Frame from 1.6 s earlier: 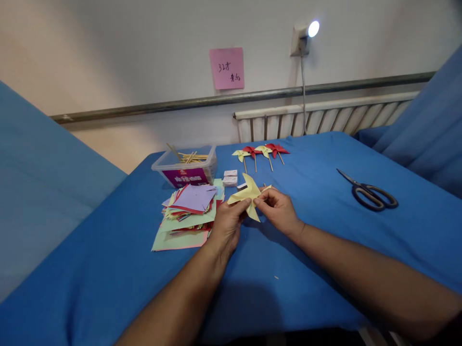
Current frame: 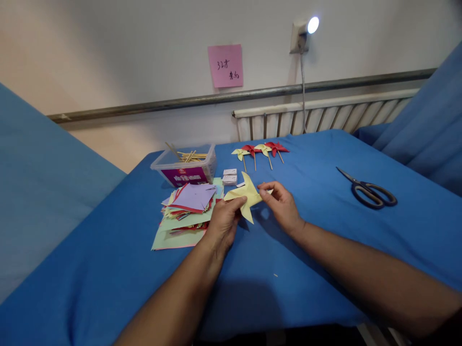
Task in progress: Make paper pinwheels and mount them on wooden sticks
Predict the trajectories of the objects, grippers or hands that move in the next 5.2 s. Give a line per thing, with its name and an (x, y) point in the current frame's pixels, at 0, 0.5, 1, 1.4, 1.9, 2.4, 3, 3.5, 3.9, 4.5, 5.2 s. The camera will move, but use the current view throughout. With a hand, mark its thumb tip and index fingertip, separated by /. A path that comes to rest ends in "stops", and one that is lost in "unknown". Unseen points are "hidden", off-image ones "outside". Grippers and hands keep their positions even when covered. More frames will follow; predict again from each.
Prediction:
yellow folded paper pinwheel: (246, 197) (257, 207) (257, 196) (255, 199) (256, 200) (241, 191) (240, 193) (244, 193) (228, 189) stops
left hand: (249, 197)/(249, 192) (258, 211)/(259, 203) (258, 203)/(253, 202) (257, 204)/(251, 203) (257, 203)/(251, 202) (241, 192)/(239, 190) (241, 193)/(238, 187) (245, 194)/(240, 195) (228, 187)/(223, 185) stops
right hand: (260, 191)/(261, 191) (256, 208)/(254, 206) (255, 198)/(255, 195) (257, 194)/(254, 200) (253, 201)/(257, 199) (279, 172)/(276, 179) (270, 176)/(271, 182) (268, 179)/(268, 184) (250, 198)/(244, 198) (244, 195)/(243, 196) (244, 195)/(244, 194)

